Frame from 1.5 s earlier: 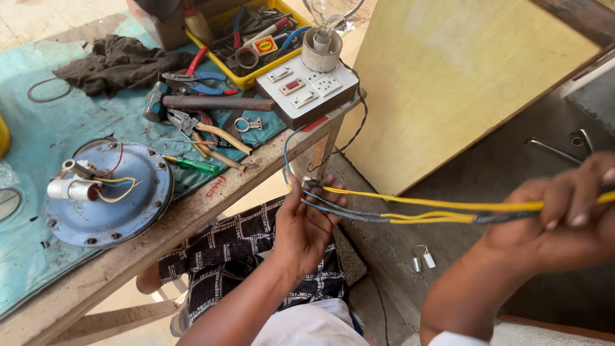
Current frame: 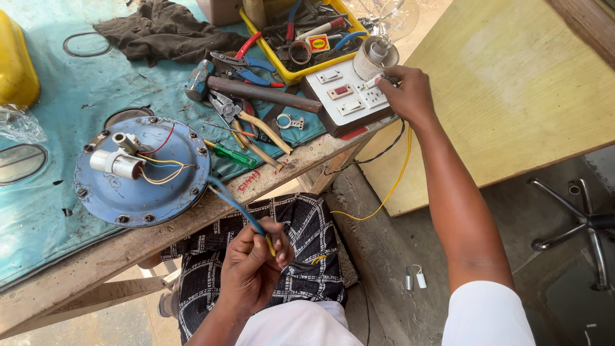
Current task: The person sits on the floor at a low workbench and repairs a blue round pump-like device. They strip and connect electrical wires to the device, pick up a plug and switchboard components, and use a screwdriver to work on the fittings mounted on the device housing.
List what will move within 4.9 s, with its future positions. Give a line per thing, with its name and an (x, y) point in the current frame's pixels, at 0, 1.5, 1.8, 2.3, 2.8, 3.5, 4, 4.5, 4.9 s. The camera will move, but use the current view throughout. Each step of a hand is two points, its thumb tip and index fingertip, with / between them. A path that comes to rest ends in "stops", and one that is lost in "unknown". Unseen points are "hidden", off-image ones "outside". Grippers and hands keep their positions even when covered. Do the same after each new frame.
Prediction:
yellow and blue test lead with white plug: (319, 259) (270, 265) (279, 247) (268, 250) (254, 230) (252, 224) stops
left hand: (259, 238)/(278, 229) (256, 239)/(256, 236) (254, 238)/(259, 233) (221, 241)/(234, 227) (225, 227)/(226, 213) (213, 216)/(213, 203) stops
right hand: (376, 78)/(383, 72) (315, 168)/(316, 164) (254, 250)/(253, 231) (301, 149)/(301, 148) (257, 130)/(259, 128) (257, 124)/(259, 124) stops

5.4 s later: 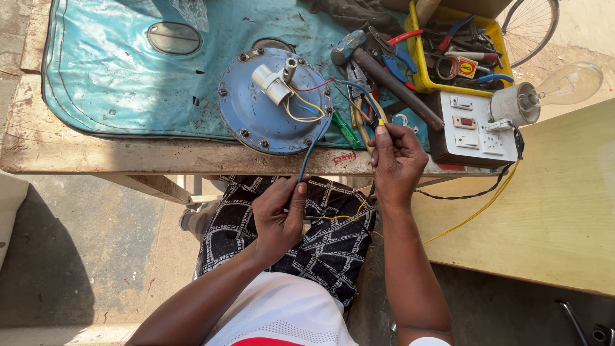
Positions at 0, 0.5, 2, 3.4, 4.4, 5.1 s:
yellow and blue test lead with white plug: (342, 217) (343, 218) (327, 255) (265, 274) stops
left hand: (304, 186)/(309, 173) (303, 188)/(308, 174) (229, 240)/(243, 240) (279, 165)/(272, 131) (304, 112)/(310, 92) (305, 110)/(311, 99)
right hand: (380, 130)/(379, 130) (385, 130)/(383, 130) (526, 126)/(520, 132) (303, 178)/(297, 167) (305, 107)/(310, 99) (308, 102)/(310, 93)

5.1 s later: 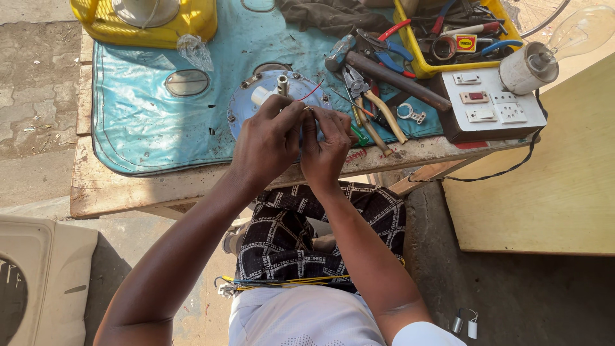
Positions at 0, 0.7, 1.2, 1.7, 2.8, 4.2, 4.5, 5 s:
yellow and blue test lead with white plug: (300, 281) (300, 281) (300, 281) (300, 281) (300, 281) (306, 284) (318, 297) (341, 242)
round blue motor with capacitor: (278, 106) (278, 106) (278, 106) (278, 106) (280, 118) stops
left hand: (302, 118)/(305, 107) (308, 128)/(301, 114) (318, 135)/(293, 120) (317, 125)/(281, 129) (250, 96)/(249, 102) (236, 257)/(235, 257) (249, 249)/(237, 234) (339, 250)/(340, 226)
right hand: (303, 111)/(304, 102) (301, 122)/(300, 107) (302, 117)/(303, 99) (306, 113)/(301, 95) (347, 148)/(350, 138) (332, 244)/(332, 239) (330, 253)/(325, 244) (344, 254)/(350, 224)

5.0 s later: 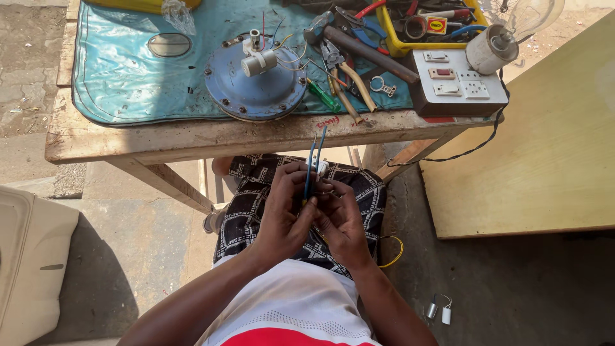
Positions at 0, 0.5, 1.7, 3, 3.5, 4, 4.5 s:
yellow and blue test lead with white plug: (315, 197) (333, 245) (352, 227) (320, 159) (303, 182) stops
left hand: (312, 202)/(313, 178) (291, 199)/(291, 173) (320, 183)/(325, 186) (236, 66)/(234, 65) (243, 18)/(242, 19) (246, 24)/(247, 25) (248, 27)/(249, 26)
right hand: (318, 212)/(325, 184) (423, 170)/(424, 156) (489, 69)/(503, 69) (364, 76)/(358, 83) (351, 77)/(344, 84) stops

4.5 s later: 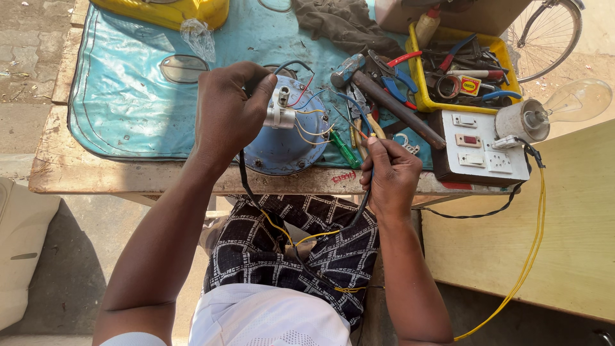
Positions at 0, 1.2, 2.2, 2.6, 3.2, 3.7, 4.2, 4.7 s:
yellow and blue test lead with white plug: (307, 263) (306, 268) (305, 273) (329, 258) (348, 258) (363, 286) (324, 282) (286, 304)
left hand: (271, 78)/(272, 74) (273, 80)/(274, 79) (290, 85)/(290, 79) (270, 164)/(288, 163) (257, 211)/(269, 214) (233, 229)/(245, 230) (259, 228)/(274, 235) (197, 251)/(208, 262)
right hand: (372, 139)/(364, 143) (374, 163)/(365, 163) (372, 161)/(364, 162) (384, 196)/(379, 181) (331, 224)/(343, 203) (554, 134)/(553, 142) (296, 303)/(315, 241) (322, 307)/(317, 298)

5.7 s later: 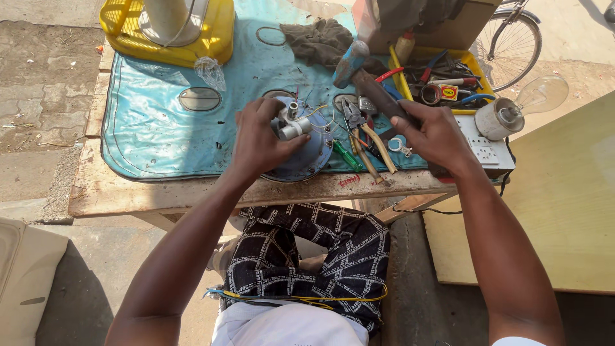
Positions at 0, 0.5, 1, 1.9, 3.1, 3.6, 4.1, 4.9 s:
round blue motor with capacitor: (293, 140) (294, 140) (295, 139) (309, 145) (282, 143) (282, 142) (283, 134) (283, 134)
hammer with blue head: (375, 93) (336, 106) (351, 90) (383, 101) (366, 108) stops
left hand: (304, 139)/(287, 108) (306, 136)/(286, 109) (304, 140)/(285, 110) (313, 117)/(289, 118) (303, 106)/(274, 121) (304, 105)/(275, 123) (305, 163)/(303, 153) (306, 159)/(305, 157)
right hand: (391, 122)/(393, 108) (373, 142)/(372, 110) (379, 132)/(382, 97) (396, 129)/(405, 108) (331, 139)/(331, 124) (324, 134)/(323, 126) (320, 154)/(322, 151) (321, 159)/(318, 150)

